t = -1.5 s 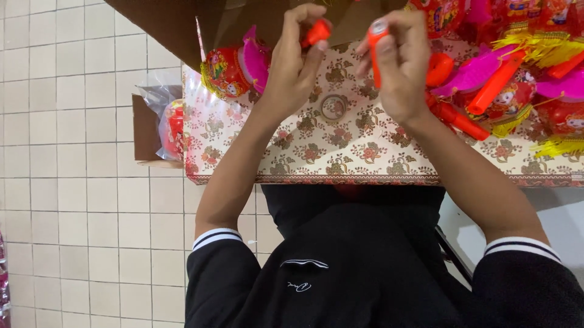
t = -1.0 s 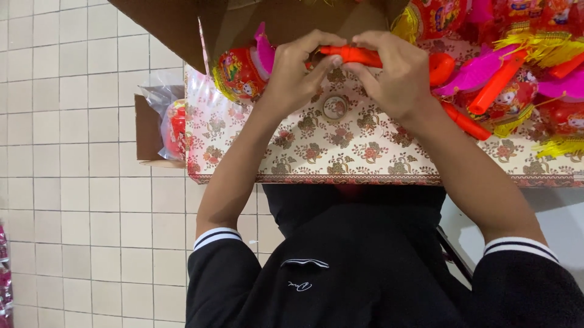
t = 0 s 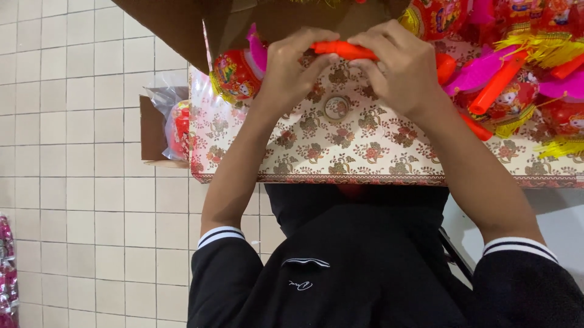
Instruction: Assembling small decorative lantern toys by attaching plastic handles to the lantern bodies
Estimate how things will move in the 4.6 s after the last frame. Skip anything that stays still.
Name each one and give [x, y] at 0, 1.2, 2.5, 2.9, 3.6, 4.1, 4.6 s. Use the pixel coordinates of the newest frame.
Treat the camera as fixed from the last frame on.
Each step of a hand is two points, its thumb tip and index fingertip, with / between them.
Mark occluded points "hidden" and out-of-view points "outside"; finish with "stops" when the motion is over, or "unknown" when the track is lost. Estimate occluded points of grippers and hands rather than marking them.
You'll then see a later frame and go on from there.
red toy lantern with magenta top and yellow tassel: [238, 74] [238, 74] [238, 74] [238, 74] [238, 74] [293, 62] [332, 51]
red plastic handle tube: [374, 54] [377, 56] [367, 55] [367, 64] [377, 52] [394, 35] [410, 29]
red plastic handle cap: [328, 47] [336, 53] [324, 40] [329, 49] [356, 16] outside outside
left hand: [337, 57]/[337, 37] [343, 63]/[345, 41] [329, 44]/[329, 31] [335, 56]/[335, 42] [330, 40]/[326, 20] [313, 85]/[278, 11] [317, 55]/[324, 16]
right hand: [351, 54]/[354, 39] [379, 32]/[382, 62] [350, 61]/[360, 43] [362, 52]/[357, 65] [377, 28]/[361, 49] [399, 9]/[379, 15] [412, 28]/outside

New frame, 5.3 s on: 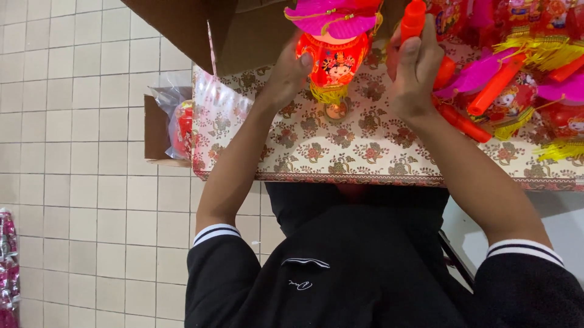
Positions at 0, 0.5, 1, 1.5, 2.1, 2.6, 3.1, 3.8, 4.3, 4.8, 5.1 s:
red toy lantern with magenta top and yellow tassel: [333, 53] [331, 51] [317, 32] [286, 38] [265, 50] [239, 63] stops
red plastic handle tube: [410, 38] [403, 39] [395, 33] [385, 47] [379, 52] [368, 61] [370, 59] [377, 62] [375, 63] stops
red plastic handle cap: [416, 9] [407, 10] [394, 6] [362, 23] [349, 36] [336, 53] stops
left hand: [306, 60]/[308, 19] [307, 50]/[309, 16] [340, 57]/outside [286, 64]/[286, 9] [315, 40]/[312, 0] [325, 53]/[330, 51] [332, 56]/[332, 56] [338, 58]/[337, 52] [341, 55]/[333, 59] [337, 52]/[337, 54] [342, 56]/[337, 57]
right hand: [413, 41]/[394, 36] [405, 39]/[385, 36] [395, 32]/[383, 24] [373, 36]/[378, 34] [372, 41]/[369, 53] [344, 59]/[353, 49] [343, 53]/[355, 45] [349, 61]/[354, 32] [348, 67]/[356, 48] [339, 58]/[354, 45] [338, 58]/[360, 50]

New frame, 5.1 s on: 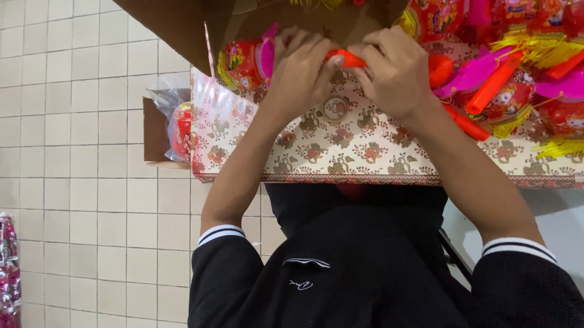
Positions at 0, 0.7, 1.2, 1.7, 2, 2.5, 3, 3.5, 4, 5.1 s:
red plastic handle tube: [370, 62] [363, 63] [363, 91] [369, 98] [377, 92] [378, 86] [364, 82] [370, 73] [371, 65] [367, 60]
red plastic handle cap: [334, 56] [327, 60] [317, 48] [317, 49] [316, 49] [314, 50] [315, 52] [316, 52] [330, 57] [331, 54]
blue and white battery: hidden hidden [336, 93] [335, 105] [339, 102] [333, 110] stops
left hand: [339, 57]/[335, 57] [336, 50]/[327, 66] [321, 36]/[318, 54] [326, 41]/[324, 51] [326, 42]/[324, 53] [325, 44]/[323, 54] [327, 45]/[323, 56] [329, 48]/[327, 54] [342, 60]/[344, 52] [334, 57]/[337, 43]
right hand: [335, 58]/[357, 51] [343, 68]/[351, 54] [347, 97]/[339, 90] [360, 110]/[347, 93] [360, 98]/[357, 88] [359, 92]/[359, 86] [366, 120]/[331, 110] [362, 102]/[345, 91] [347, 57]/[349, 51] [361, 56]/[353, 49]

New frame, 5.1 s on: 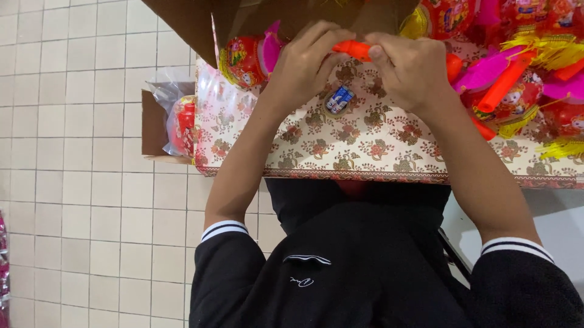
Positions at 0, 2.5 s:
left hand: [347, 50]/[351, 36] [351, 34]/[345, 24]
right hand: [374, 50]/[365, 43] [374, 36]/[372, 62]

